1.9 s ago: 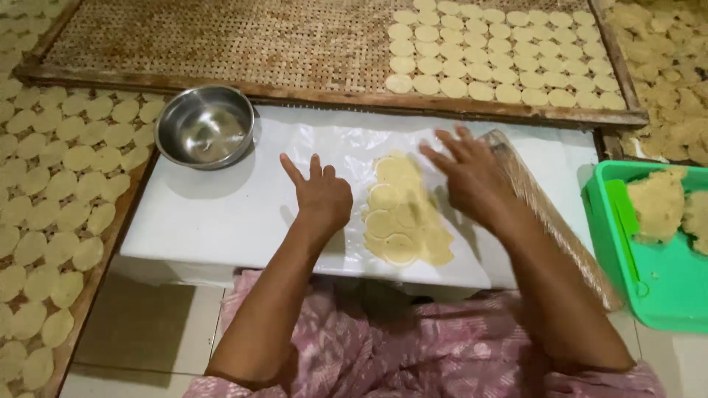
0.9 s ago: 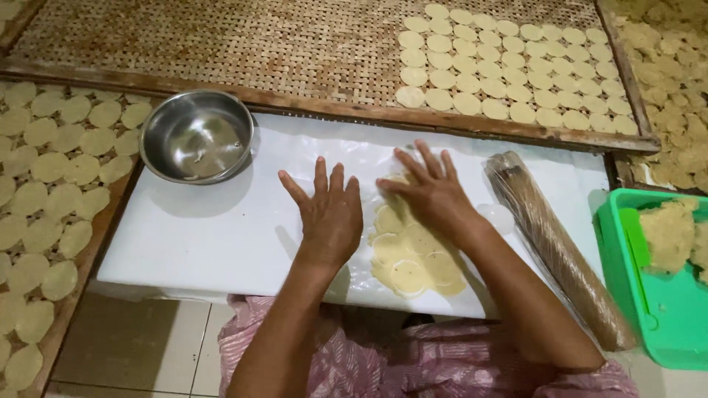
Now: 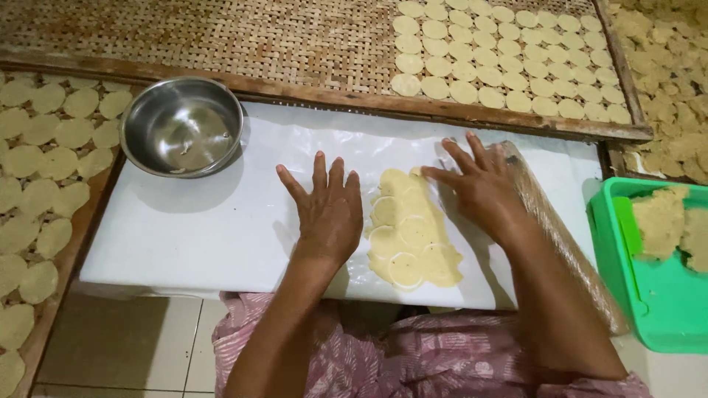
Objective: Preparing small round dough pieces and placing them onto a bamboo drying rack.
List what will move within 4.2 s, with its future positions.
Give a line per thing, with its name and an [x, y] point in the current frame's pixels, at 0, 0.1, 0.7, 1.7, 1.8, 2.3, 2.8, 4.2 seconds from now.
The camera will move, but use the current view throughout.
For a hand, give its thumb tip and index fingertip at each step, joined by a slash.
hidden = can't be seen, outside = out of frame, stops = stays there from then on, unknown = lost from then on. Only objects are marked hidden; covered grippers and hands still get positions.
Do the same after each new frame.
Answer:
clump of dough scraps: [416, 174] [418, 173] [427, 185] [465, 183] [464, 182] [464, 184] hidden [454, 182]
left hand: [348, 197]/[349, 176] [349, 199]/[349, 178] [347, 201]/[351, 181] [372, 222]/[374, 192] [372, 226]/[378, 196] [377, 206]/[391, 198] [395, 206]/[388, 202] [387, 243]/[376, 200]
right hand: [471, 191]/[426, 172] [482, 191]/[439, 177] [473, 197]/[433, 182] [477, 172]/[461, 158] [477, 172]/[460, 159] [472, 178]/[458, 162] [461, 185]/[449, 168] [471, 186]/[453, 166]

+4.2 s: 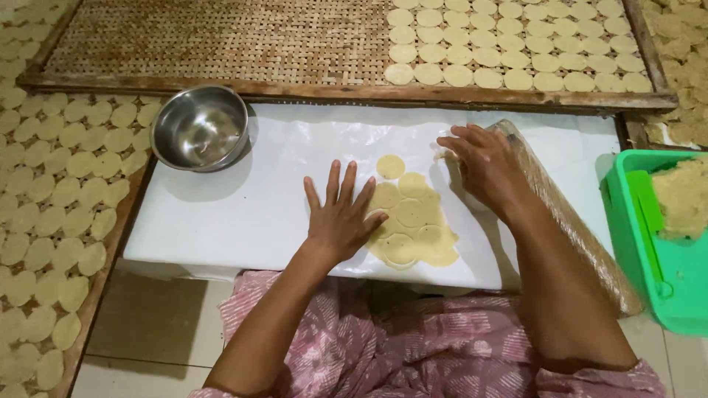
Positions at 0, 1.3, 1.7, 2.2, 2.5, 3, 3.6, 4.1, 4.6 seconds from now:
clump of dough scraps: [447, 156] [439, 156] [439, 156] [443, 158] [442, 159] [447, 159] [403, 174] [407, 140] [374, 147]
left hand: [384, 218]/[371, 179] [368, 269]/[352, 228] [395, 290]/[381, 241] [389, 279]/[377, 242] [386, 282]/[387, 261] [419, 256]/[409, 243] [417, 184]/[402, 151] [358, 156]/[359, 126] [347, 148]/[350, 123]
right hand: [462, 158]/[443, 141] [457, 162]/[443, 145] [456, 162]/[442, 146] [457, 166]/[442, 148] [457, 165]/[443, 150] [452, 166]/[437, 147] [420, 179]/[408, 171] [451, 140]/[437, 133] [428, 188]/[397, 178]

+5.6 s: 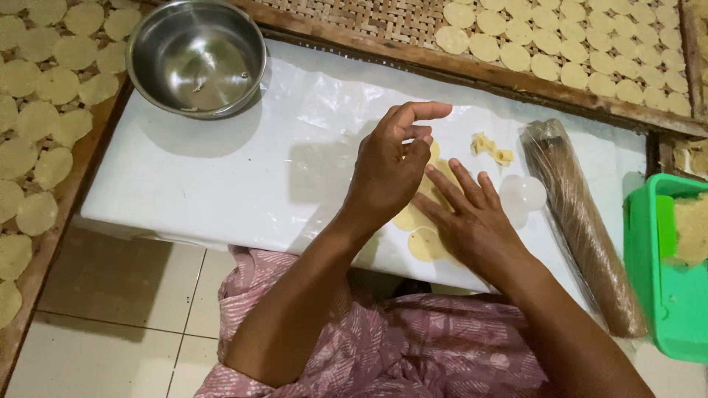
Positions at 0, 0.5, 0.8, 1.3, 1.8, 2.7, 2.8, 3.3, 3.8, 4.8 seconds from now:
left hand: [419, 140]/[443, 109] [422, 141]/[443, 111] [423, 141]/[445, 112] [426, 146]/[448, 116] [425, 147]/[450, 119] [430, 153]/[456, 125] [430, 153]/[454, 124] [432, 155]/[455, 126] [434, 153]/[457, 127] [438, 156]/[458, 133]
right hand: [444, 227]/[415, 195] [449, 227]/[424, 190] [446, 239]/[424, 202] [451, 244]/[427, 202] [481, 267]/[437, 219] [457, 256]/[426, 228] [459, 255]/[428, 226] [457, 256]/[426, 225] [484, 268]/[460, 245] [479, 286]/[466, 269]

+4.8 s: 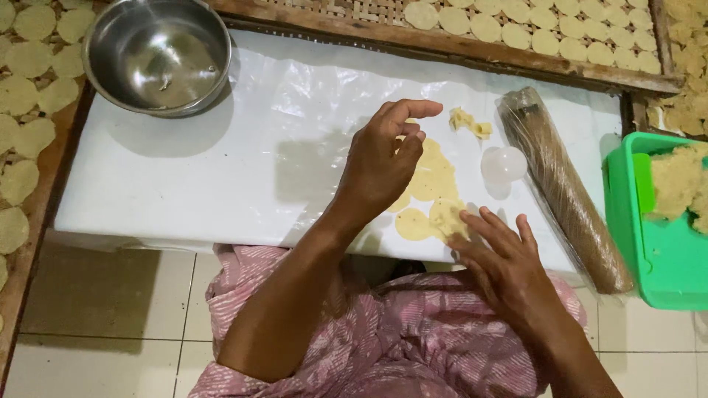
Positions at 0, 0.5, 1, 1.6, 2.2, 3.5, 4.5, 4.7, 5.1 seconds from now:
strip of dough trimmings: [454, 234] [453, 234] [452, 233] [469, 233] [478, 209] [464, 171] [462, 179] [455, 183] [469, 192]
right hand: [466, 261]/[452, 246] [437, 278]/[433, 228] [462, 260]/[463, 228] [497, 253]/[485, 227] [492, 237]/[480, 217] [469, 179]/[459, 157] [490, 196]/[497, 187] [466, 187]/[453, 158] [493, 197]/[489, 192]

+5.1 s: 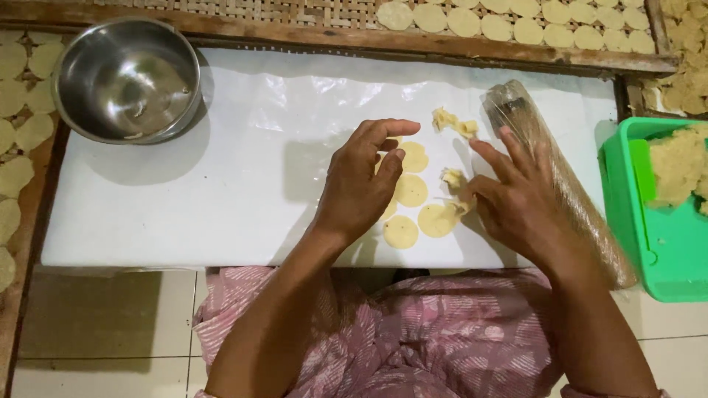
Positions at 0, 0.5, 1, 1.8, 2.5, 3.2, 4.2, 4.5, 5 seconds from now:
strip of dough trimmings: [456, 196] [454, 198] [467, 228] [480, 159] hidden hidden hidden hidden hidden
left hand: [398, 152]/[411, 125] [399, 153]/[411, 127] [401, 153]/[412, 123] [407, 151]/[419, 124] [416, 162]/[442, 135] [311, 171]/[304, 149] [369, 155]/[359, 101] [375, 147]/[377, 123] [366, 139]/[367, 106]
right hand: [479, 200]/[475, 196] [469, 215]/[471, 189] [482, 250]/[467, 226] [491, 161]/[489, 148] [427, 123]/[418, 85] [207, 136]/[206, 142] [380, 150]/[376, 109] [384, 205]/[370, 166] [501, 212]/[496, 199]

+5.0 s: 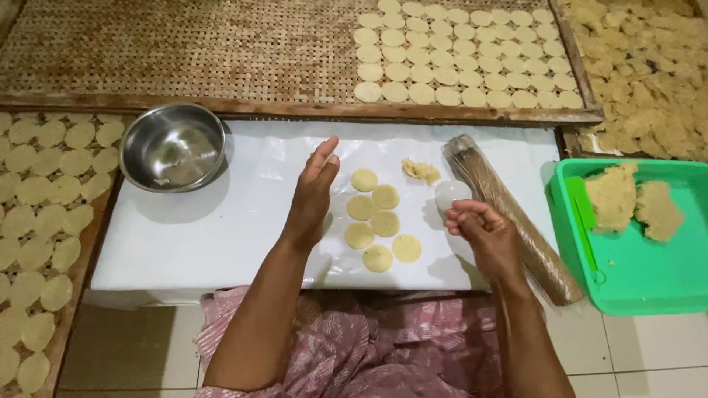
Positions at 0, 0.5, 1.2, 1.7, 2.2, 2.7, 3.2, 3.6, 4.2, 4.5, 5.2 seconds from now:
round dough disc: [406, 248] [406, 248] [406, 248] [406, 248] [414, 252] [431, 237] [402, 207] [390, 209] [403, 116] outside outside
left hand: [335, 158]/[338, 138] [357, 181]/[344, 145] [352, 183]/[347, 151] [355, 183]/[352, 154] [359, 188]/[360, 160] [371, 197]/[381, 178] [359, 191]/[381, 181] [359, 186]/[378, 179] [325, 170]/[340, 157] [335, 199]/[344, 183] [346, 213]/[352, 196]
right hand: [461, 214]/[456, 205] [428, 230]/[426, 224] [434, 246]/[428, 237] [410, 259]/[407, 234] [409, 263]/[404, 237] [437, 238]/[435, 216] [428, 204]/[422, 190] [401, 191]/[396, 176] [413, 93]/[408, 91] outside outside

